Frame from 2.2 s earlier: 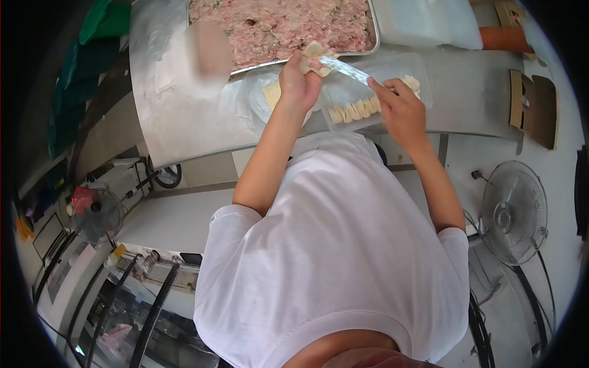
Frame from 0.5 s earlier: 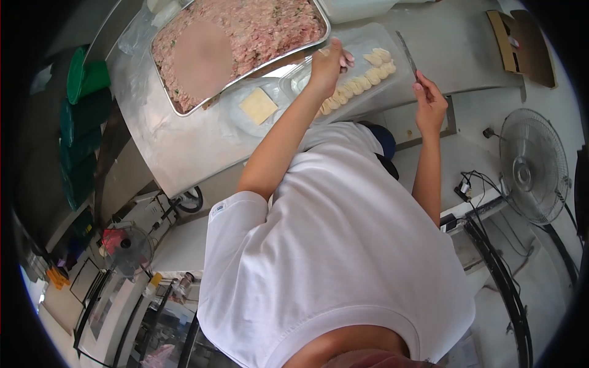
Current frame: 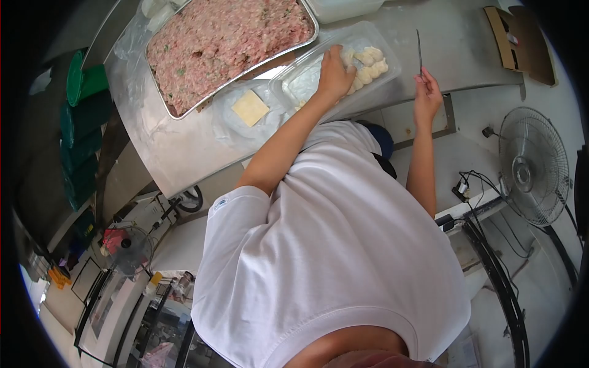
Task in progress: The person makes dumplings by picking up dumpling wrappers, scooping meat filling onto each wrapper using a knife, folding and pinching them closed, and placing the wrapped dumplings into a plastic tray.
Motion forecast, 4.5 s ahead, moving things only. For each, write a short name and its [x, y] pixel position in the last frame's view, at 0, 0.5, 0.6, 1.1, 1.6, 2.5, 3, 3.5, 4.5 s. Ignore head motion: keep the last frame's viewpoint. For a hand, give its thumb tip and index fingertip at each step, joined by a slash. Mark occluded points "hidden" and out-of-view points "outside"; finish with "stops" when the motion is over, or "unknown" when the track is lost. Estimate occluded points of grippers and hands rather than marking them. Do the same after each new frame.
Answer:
metal knife: [421, 61] [410, 56] [409, 57] [398, 66] [320, 75] [311, 28] [312, 36] [284, 66] [303, 39]
pale dumpling wrapper: [250, 108] [250, 108] [250, 108] [250, 108] [247, 106] [225, 106] [230, 98] [247, 65] [249, 89]
left hand: [351, 63]/[342, 47] [354, 68]/[358, 56] [351, 68]/[357, 57] [286, 89]/[281, 77] [257, 108]/[253, 109] [217, 101]/[216, 97] [228, 94]/[229, 80] [235, 64]/[249, 49] [235, 83]/[249, 74]
right hand: [417, 74]/[421, 66] [410, 69]/[414, 60] [408, 70]/[411, 59] [401, 77]/[401, 68] [323, 76]/[314, 69] [330, 21]/[318, 21] [318, 30]/[312, 30] [317, 75]/[296, 67] [312, 23]/[316, 22]

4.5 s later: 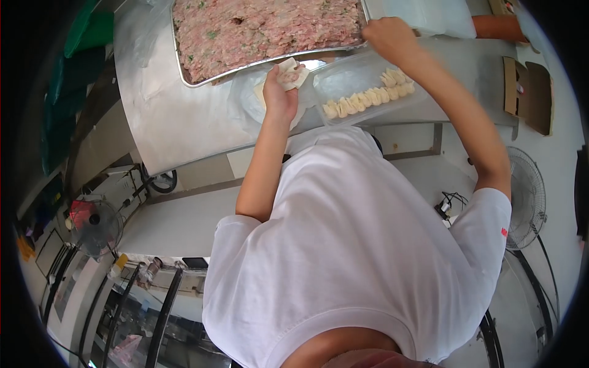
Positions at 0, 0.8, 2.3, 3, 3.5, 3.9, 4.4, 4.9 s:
metal knife: [359, 43] [335, 60] [364, 58] [399, 26] [434, 80] [446, 104] [448, 103] [446, 95]
pale dumpling wrapper: [292, 74] [302, 50] [322, 43] [308, 51] [346, 54] [365, 78] [386, 83] [388, 84]
left hand: [274, 63]/[289, 58] [278, 43]/[298, 32] [332, 67]/[325, 41] [321, 37]/[332, 49] [352, 36]/[358, 62] [370, 82]/[369, 76] [386, 92]/[383, 77] [384, 87]/[387, 77]
right hand: [374, 32]/[378, 33] [365, 77]/[349, 65] [388, 73]/[381, 60] [423, 42]/[418, 28] [435, 94]/[436, 84] [445, 119]/[448, 111] [448, 117]/[449, 108] [444, 111]/[447, 101]

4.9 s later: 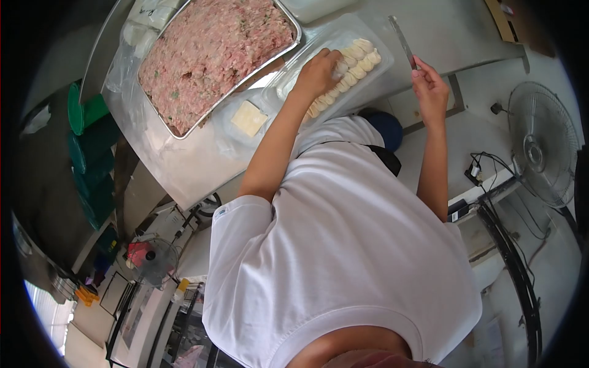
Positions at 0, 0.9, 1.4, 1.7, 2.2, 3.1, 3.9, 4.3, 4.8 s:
metal knife: [407, 50] [329, 49] [310, 40] [293, 35] [290, 37] [267, 63] [293, 19] [328, 35] [411, 54]
pale dumpling wrapper: [248, 119] [246, 114] [218, 125] [215, 122] [229, 108] [232, 73] [236, 83] [242, 85] [312, 77]
left hand: [340, 70]/[338, 59] [261, 117]/[256, 116] [198, 124]/[197, 123] [208, 118]/[202, 113] [221, 107]/[217, 97] [237, 100]/[226, 72] [246, 73]/[258, 72] [202, 77]/[231, 85] [324, 77]/[322, 79]
right hand: [412, 69]/[413, 56] [345, 66]/[339, 50] [331, 45]/[322, 36] [296, 31]/[288, 29] [289, 30]/[288, 30] [303, 70]/[280, 61] [329, 23]/[305, 19] [347, 48]/[336, 35] [417, 76]/[417, 61]

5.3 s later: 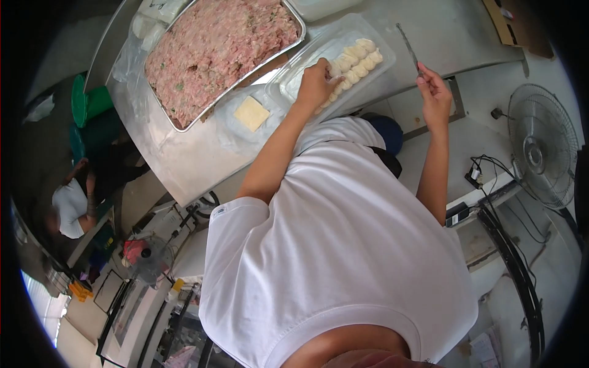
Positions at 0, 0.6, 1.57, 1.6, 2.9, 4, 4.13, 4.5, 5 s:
metal knife: [412, 55] [400, 49] [355, 72] [359, 76] [385, 228] [362, 241] [364, 239] [362, 240] [390, 245]
left hand: [337, 77]/[328, 71] [307, 80]/[299, 74] [265, 113]/[257, 113] [265, 111]/[257, 111] [380, 247]/[374, 245] [341, 263]/[335, 263] unknown
right hand: [418, 75]/[418, 62] [407, 70]/[407, 55] [383, 89]/[376, 71] [388, 92]/[381, 74] [384, 240]/[391, 234] [365, 253]/[369, 244] [365, 252]/[371, 243] [364, 252]/[369, 245] [381, 257]/[390, 249]

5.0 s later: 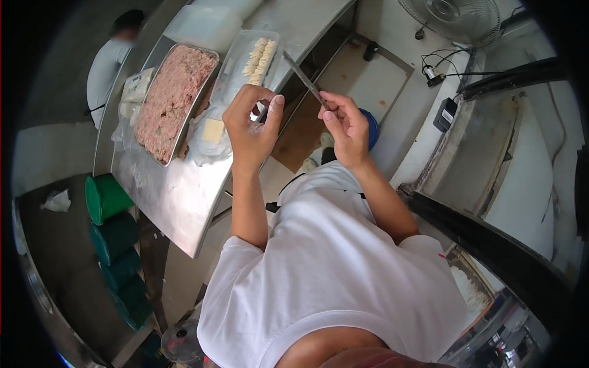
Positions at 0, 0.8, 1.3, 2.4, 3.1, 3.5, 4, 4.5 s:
metal knife: [308, 83] [318, 59] [322, 40] [293, 20] [245, 54] [219, 70] [223, 58] [218, 61]
left hand: [280, 93]/[273, 97] [221, 128]/[215, 132] [222, 127]/[215, 134] [214, 89]/[213, 95] unknown
right hand: [324, 110]/[322, 93] [334, 78]/[331, 64] [336, 58]/[333, 47] [313, 30]/[307, 21] [266, 58]/[256, 51] [238, 72]/[230, 66] [233, 65]/[230, 58] [223, 59]/[219, 59]

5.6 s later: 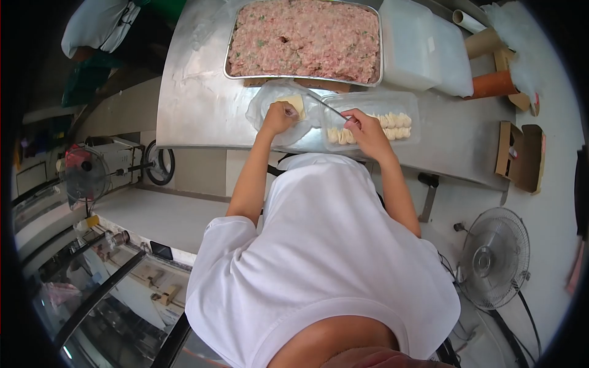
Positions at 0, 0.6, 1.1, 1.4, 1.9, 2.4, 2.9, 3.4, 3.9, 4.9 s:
metal knife: [334, 110] [313, 94] [299, 96] hidden hidden hidden hidden hidden hidden [363, 81]
pale dumpling wrapper: [292, 107] [290, 106] [286, 107] [259, 98] [273, 94] [276, 91] [276, 88] [272, 91] [278, 87] [288, 88]
left hand: [295, 114]/[294, 111] [302, 113]/[296, 110] [278, 98]/[281, 101] [240, 91]/[245, 87] [265, 82]/[262, 80] [267, 81]/[264, 78] [268, 75]/[266, 73] [265, 76]/[262, 74] [279, 75]/[270, 69] [285, 79]/[283, 75]
right hand: [349, 121]/[344, 113] [318, 110]/[319, 102] [304, 106]/[304, 95] [357, 80]/[356, 71] unknown

